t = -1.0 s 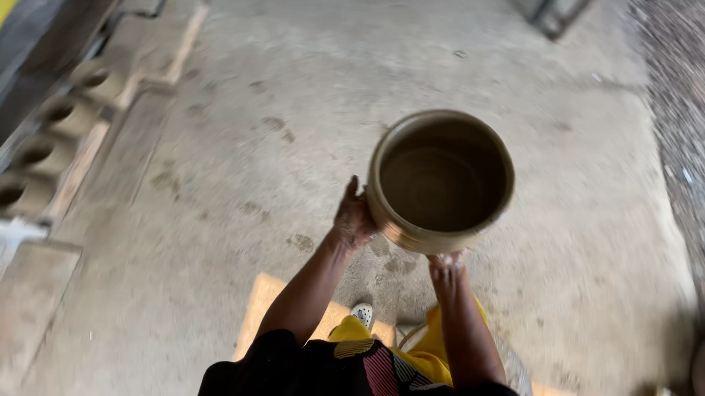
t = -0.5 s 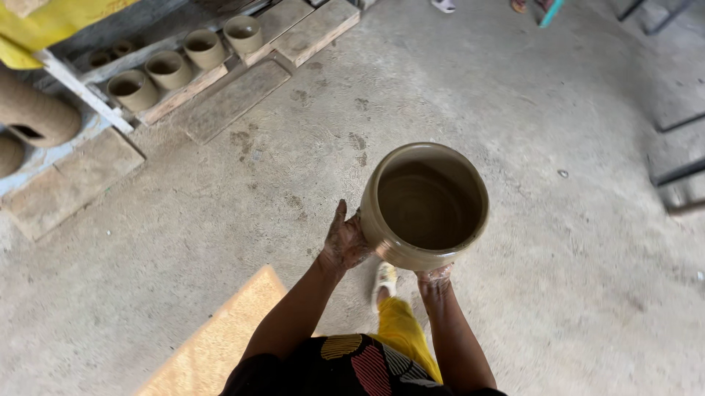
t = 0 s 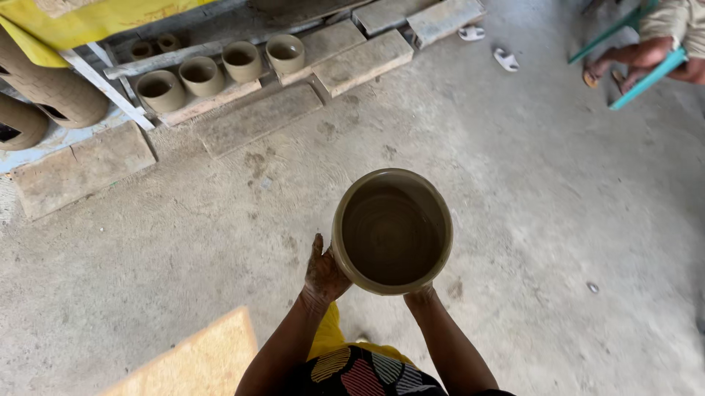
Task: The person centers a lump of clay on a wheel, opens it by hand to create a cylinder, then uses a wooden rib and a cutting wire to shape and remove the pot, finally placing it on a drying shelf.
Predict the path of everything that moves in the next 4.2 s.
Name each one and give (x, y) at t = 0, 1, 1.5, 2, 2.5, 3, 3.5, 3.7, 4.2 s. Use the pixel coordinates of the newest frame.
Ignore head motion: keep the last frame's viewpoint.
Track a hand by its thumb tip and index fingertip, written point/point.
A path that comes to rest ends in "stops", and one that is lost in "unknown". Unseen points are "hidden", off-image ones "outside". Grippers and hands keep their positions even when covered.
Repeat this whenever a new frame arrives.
wet clay pot: (391, 231) (374, 132) (323, 58) (274, 27) (257, 10) (255, 7) (252, 1) (250, 0) (266, 2)
left hand: (320, 238)/(348, 229) (322, 133)/(341, 130) (286, 71)/(300, 68) (253, 49)/(259, 43) (242, 34)/(245, 27) (242, 31)/(244, 26) (247, 36)/(250, 33) (246, 37)/(248, 32) (256, 42)/(264, 38)

